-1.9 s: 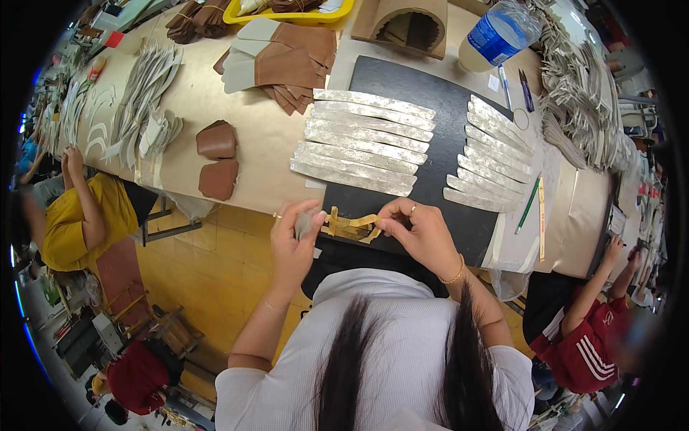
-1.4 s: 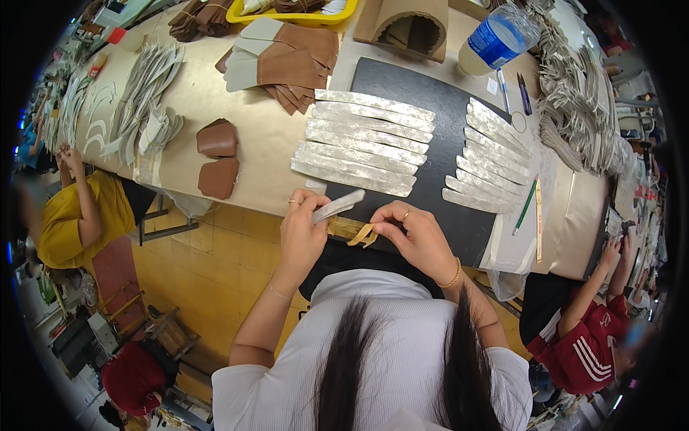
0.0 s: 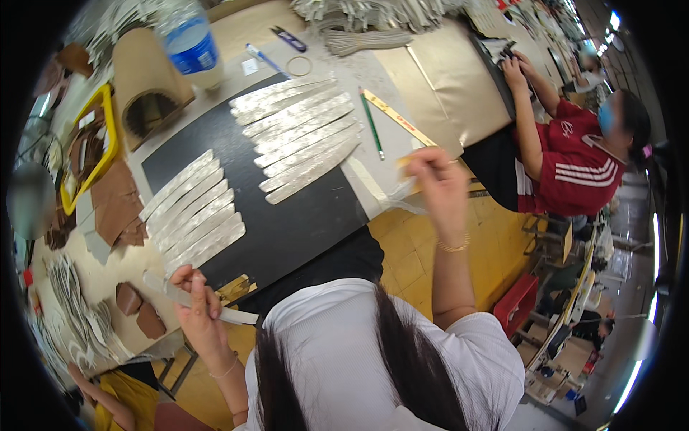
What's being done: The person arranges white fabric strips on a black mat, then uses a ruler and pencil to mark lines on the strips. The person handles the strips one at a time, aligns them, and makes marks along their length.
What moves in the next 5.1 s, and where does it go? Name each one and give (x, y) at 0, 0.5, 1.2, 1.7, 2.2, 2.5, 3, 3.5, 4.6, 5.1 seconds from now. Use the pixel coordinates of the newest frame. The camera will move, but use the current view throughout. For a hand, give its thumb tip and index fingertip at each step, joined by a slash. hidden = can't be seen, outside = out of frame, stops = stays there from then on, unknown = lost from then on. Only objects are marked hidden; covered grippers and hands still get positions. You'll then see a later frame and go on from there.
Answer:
green pencil: (371, 124) (371, 124) (371, 124) (371, 124) (371, 124) (371, 124) (371, 124) (371, 124) (367, 109) (413, 109)
white fabric strip: (192, 301) (175, 307) (208, 289) (227, 292) (216, 273) (214, 265) stops
white fabric strip: (192, 301) (174, 306) (203, 291) (213, 285) (200, 260) (164, 277) (214, 316) (218, 284) (218, 276) (218, 276)
left hand: (194, 282)/(187, 269) (175, 282)/(168, 268) (187, 272)/(216, 259) (238, 291)/(236, 278) (185, 288)/(187, 285) (164, 310)/(161, 304) (192, 359)/(178, 348) (197, 301)/(193, 293) (164, 288)/(159, 287) (174, 280)/(172, 280)
right hand: (395, 171)/(398, 164) (443, 177)/(447, 170) (456, 134)/(461, 120) (225, 279)/(226, 267) (249, 244)/(255, 241) (247, 240)/(255, 238) (237, 225)/(242, 239) (261, 254)/(261, 248) (361, 116)/(371, 114) (407, 100)/(406, 88)

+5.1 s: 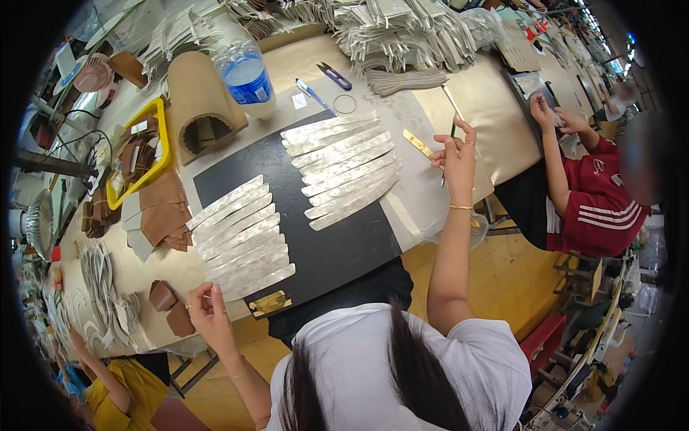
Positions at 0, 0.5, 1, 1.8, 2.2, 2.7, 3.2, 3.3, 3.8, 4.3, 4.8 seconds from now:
green pencil: (449, 149) (435, 163) (430, 186) (348, 186) (344, 187) (334, 192) (328, 192) (327, 190) (316, 175) (255, 162) (247, 174)
yellow template ruler: (424, 149) (432, 155) (374, 180) (219, 211) (224, 207) (221, 205) (221, 203) (221, 204) (222, 205) (220, 205) (188, 220)
left hand: (214, 285)/(212, 285) (224, 280)/(221, 278) (267, 273)/(258, 255) (231, 213)/(227, 201) (241, 206)/(239, 194) (240, 204)/(241, 193) (242, 203)/(241, 192) stops
right hand: (443, 140)/(443, 128) (427, 150)/(430, 142) (381, 178)/(373, 168) (324, 174)/(313, 174) (323, 181)/(314, 183) (314, 188)/(305, 188) (308, 184)/(298, 184) (306, 182)/(296, 180) (291, 170)/(283, 151) (239, 181)/(248, 180) (238, 188)/(246, 185)

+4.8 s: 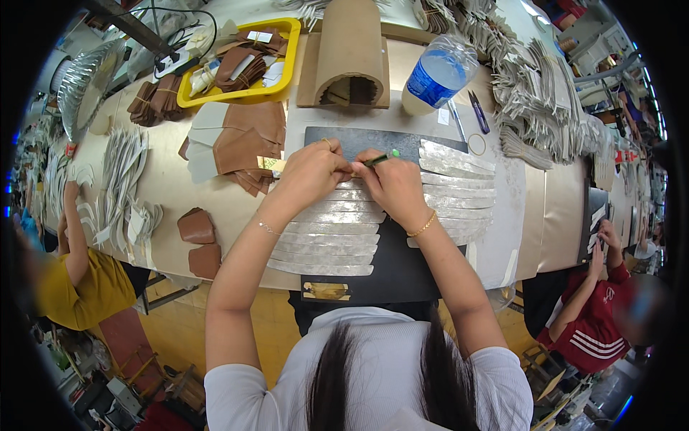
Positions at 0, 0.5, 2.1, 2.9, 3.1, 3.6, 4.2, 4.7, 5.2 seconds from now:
green pencil: (377, 161) (444, 174) (382, 179) (440, 196) (442, 200) (435, 199) (393, 189) (380, 191) (437, 199)
yellow template ruler: (273, 165) (320, 173) (276, 179) (322, 190) (322, 190) (323, 190) (320, 189) (277, 184) (319, 201)
left hand: (346, 175)/(347, 171) (341, 182)/(344, 171) (348, 192)/(350, 186) (344, 199)/(347, 188) (345, 199)/(347, 189) (346, 199)/(349, 191) (346, 200)/(349, 192) (349, 199)/(348, 195) (341, 211)/(344, 201)
right hand: (353, 166)/(361, 166) (406, 164)/(404, 166) (356, 183)/(363, 182) (405, 186)/(403, 186) (408, 191)/(407, 190) (401, 191)/(401, 189) (362, 191)/(367, 190) (356, 190)/(362, 187) (400, 191)/(399, 191)

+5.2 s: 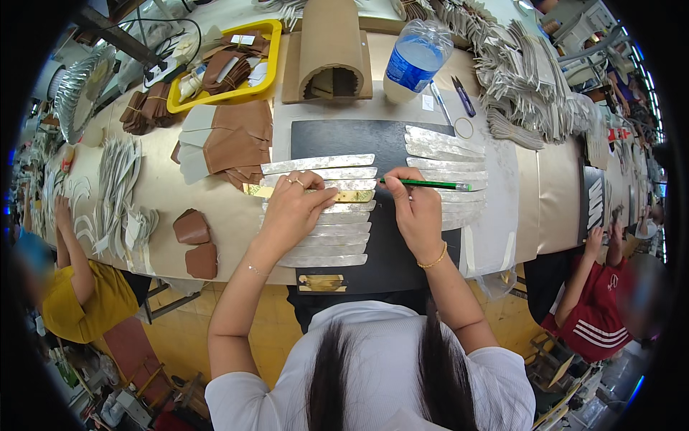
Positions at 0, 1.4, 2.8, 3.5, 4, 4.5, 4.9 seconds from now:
green pencil: (425, 183) (369, 189) (379, 200) (373, 192) (413, 202) (415, 203) (397, 206)
yellow template ruler: (309, 194) (265, 190) (307, 205) (265, 202) (305, 217) stops
left hand: (331, 202)/(334, 193) (335, 200)/(338, 193) (334, 212)/(338, 204) (334, 211)/(337, 204) (328, 225)/(331, 216) stops
right hand: (387, 177)/(387, 178) (343, 192)/(348, 190) (353, 203)/(356, 201) (346, 201)/(352, 198) (374, 199)/(375, 200) (378, 200)/(378, 200) (359, 208)/(362, 208)

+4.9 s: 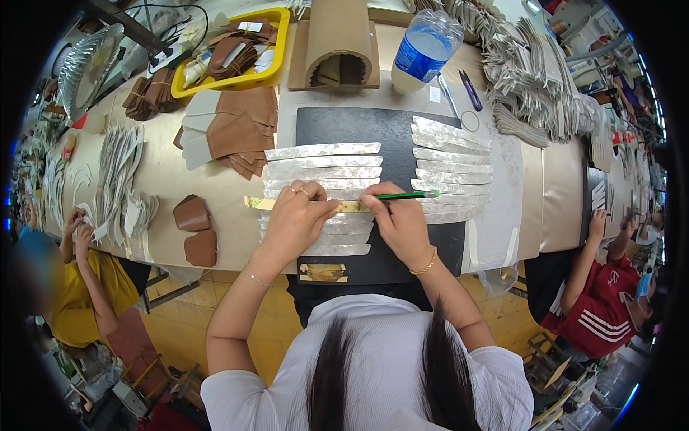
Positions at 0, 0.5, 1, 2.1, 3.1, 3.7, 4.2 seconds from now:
green pencil: (403, 196) (366, 201) (415, 200) (396, 207) (384, 206) (420, 210) (417, 211)
yellow template ruler: (309, 206) (261, 203) (309, 214) (307, 218) (306, 217) (307, 223) (308, 228)
right hand: (364, 197)/(367, 197) (340, 204)/(346, 201) (376, 192)/(375, 190) (361, 206)/(362, 205) (353, 208)/(356, 206) (381, 204)/(381, 201) (379, 206)/(380, 204)

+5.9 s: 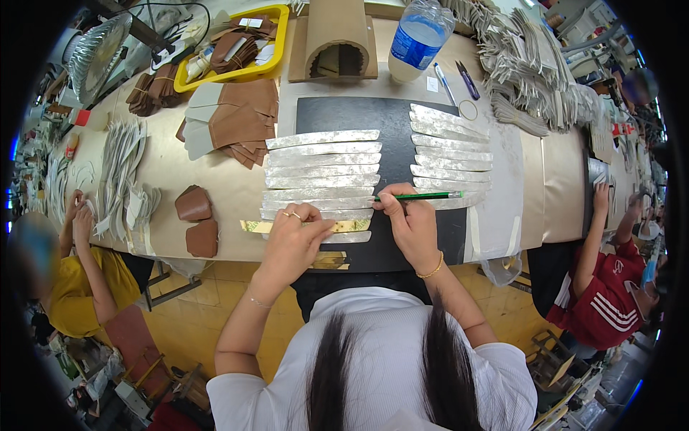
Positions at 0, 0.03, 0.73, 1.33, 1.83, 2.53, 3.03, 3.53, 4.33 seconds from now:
green pencil: (418, 196) (418, 196) (410, 198) (357, 226) (413, 198) (412, 214) (398, 222) (362, 231) (431, 216)
yellow template ruler: (306, 226) (306, 226) (306, 224) (260, 223) (303, 226) (308, 234) (306, 233) (261, 233) (322, 216)
left hand: (328, 233)/(331, 223) (328, 234)/(331, 224) (328, 231)/(331, 222) (326, 227)/(330, 224) (327, 232)/(331, 223) (329, 240)/(333, 231) (327, 240)/(333, 232) (327, 239)/(333, 233) (314, 223)/(320, 214)
right hand: (383, 193)/(382, 196) (382, 195)/(382, 198) (373, 200)/(373, 200) (335, 224)/(340, 219) (374, 199)/(372, 198) (375, 215)/(376, 214) (363, 225)/(363, 223) (339, 234)/(343, 228) (404, 202)/(405, 177)

